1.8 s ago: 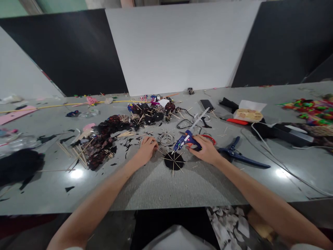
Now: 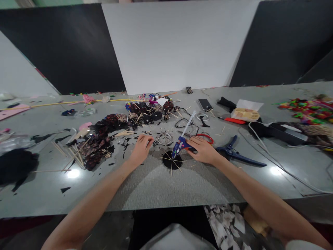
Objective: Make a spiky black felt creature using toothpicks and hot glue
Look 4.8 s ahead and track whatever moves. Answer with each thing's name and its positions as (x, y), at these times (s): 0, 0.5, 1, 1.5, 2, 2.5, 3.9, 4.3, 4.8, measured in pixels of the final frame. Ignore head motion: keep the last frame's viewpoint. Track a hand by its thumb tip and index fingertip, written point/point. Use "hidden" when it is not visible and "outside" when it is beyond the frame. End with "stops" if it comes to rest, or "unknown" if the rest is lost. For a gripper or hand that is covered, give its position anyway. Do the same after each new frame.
blue hot glue gun: (182, 144) (182, 144) (181, 144) (180, 145) (179, 146) (178, 147) (176, 148) (180, 145) (191, 134)
left hand: (152, 141)/(153, 142) (152, 141)/(153, 142) (152, 141)/(154, 142) (153, 142)/(154, 143) (153, 142)/(154, 143) (153, 142)/(154, 143) (153, 142)/(155, 143) (155, 144)/(157, 143) (158, 157)/(163, 162)
right hand: (187, 149)/(182, 143) (187, 149)/(182, 144) (188, 149)/(182, 143) (186, 150)/(181, 145) (185, 150)/(180, 145) (184, 151)/(179, 146) (181, 153)/(178, 147) (182, 153)/(182, 143) (189, 142)/(192, 137)

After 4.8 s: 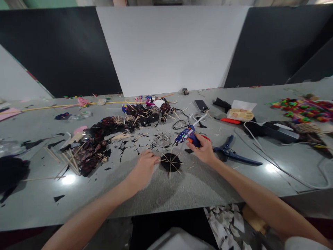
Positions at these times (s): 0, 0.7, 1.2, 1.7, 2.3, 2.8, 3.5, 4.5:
blue hot glue gun: (188, 135) (185, 136) (184, 137) stops
left hand: (156, 160)/(161, 164) (160, 171)/(161, 173) (160, 171)/(161, 174) (160, 171)/(161, 173) (162, 169)/(161, 174) (162, 168)/(161, 174) (158, 162)/(156, 168) (164, 167)/(168, 167)

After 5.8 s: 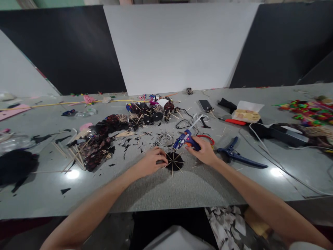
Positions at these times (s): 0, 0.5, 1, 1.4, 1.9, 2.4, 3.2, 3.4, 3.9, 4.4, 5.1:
blue hot glue gun: (186, 139) (186, 139) (186, 139) (188, 140) (190, 138) (188, 138) (189, 136) (189, 137) (189, 135) (192, 133) (194, 133)
left hand: (168, 164)/(168, 165) (170, 163)/(171, 158) (153, 141)/(153, 143) (113, 128)/(116, 130) (140, 134)/(140, 137) (150, 148)/(159, 147) (154, 149)/(159, 148) (153, 148)/(159, 148) (139, 139)/(141, 132) (129, 137)/(132, 130) (139, 136)/(140, 136)
right hand: (187, 147)/(188, 138) (186, 148)/(187, 138) (187, 147)/(188, 139) (187, 147)/(188, 139) (187, 147)/(188, 139) (187, 147)/(187, 138) (186, 146)/(189, 136) (186, 146)/(189, 136) (187, 144)/(190, 136) (190, 140)/(193, 137) (191, 139)/(193, 138)

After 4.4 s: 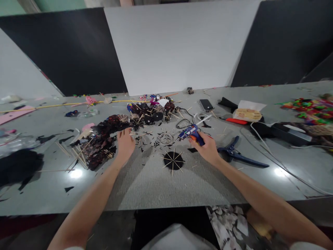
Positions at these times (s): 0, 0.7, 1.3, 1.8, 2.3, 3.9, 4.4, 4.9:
blue hot glue gun: (191, 133) (191, 133) (186, 133) (213, 145) (200, 141) (189, 133) stops
dark blue cutting pliers: (236, 153) (236, 153) (236, 153) (236, 153) (236, 153) hidden (208, 121) (196, 135)
long wooden stick: hidden hidden hidden hidden hidden (186, 109) (171, 133) (176, 143)
left hand: (130, 137)/(133, 130) (140, 135)/(141, 136) (141, 134)/(143, 133) (87, 149)/(84, 150) unknown

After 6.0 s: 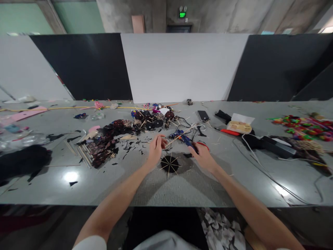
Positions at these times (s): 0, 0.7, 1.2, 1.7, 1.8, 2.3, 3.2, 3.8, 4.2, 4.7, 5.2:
dark blue cutting pliers: (189, 144) (189, 143) (190, 144) (190, 143) (190, 143) (190, 143) (191, 139) (202, 134) (209, 136) (206, 136) (203, 136)
long wooden stick: (172, 142) (171, 141) (171, 142) (171, 140) (172, 141) (172, 141) (170, 138) (170, 137) (169, 146) (162, 144) (164, 144)
left hand: (163, 137)/(166, 138) (171, 144)/(173, 146) (171, 145)/(173, 147) (164, 142)/(167, 144) (167, 143)/(167, 149) (169, 145)/(169, 150) (167, 143)/(167, 148) (166, 142)/(168, 147) (165, 150)/(163, 155) (158, 148)/(156, 154) (159, 149)/(158, 155)
right hand: (188, 147)/(192, 152) (188, 147)/(190, 150) (188, 147)/(189, 150) (189, 146)/(190, 149) (188, 147)/(190, 149) (189, 146)/(192, 149) (192, 143)/(194, 150) (201, 137)/(203, 142) (206, 139)/(215, 139) (204, 138)/(208, 135) (176, 157)/(178, 158)

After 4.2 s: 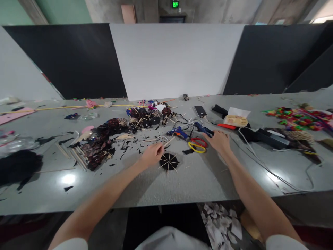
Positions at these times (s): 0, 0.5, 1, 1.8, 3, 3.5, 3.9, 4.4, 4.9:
black felt disc with toothpick spokes: (169, 161) (169, 161) (169, 161) (169, 161) (169, 161) (169, 161) (169, 161) (170, 159) (173, 149)
long wooden stick: (168, 143) (160, 142) (162, 142) stops
left hand: (163, 148)/(162, 153) (157, 147)/(155, 153) (158, 147)/(157, 153) stops
right hand: (204, 134)/(212, 134) (202, 134)/(206, 130) (175, 154)/(177, 155) (180, 154)/(176, 156) (176, 152)/(177, 155) (174, 157)/(175, 158) (173, 157)/(176, 159) (174, 154)/(176, 156) (178, 145)/(180, 146)

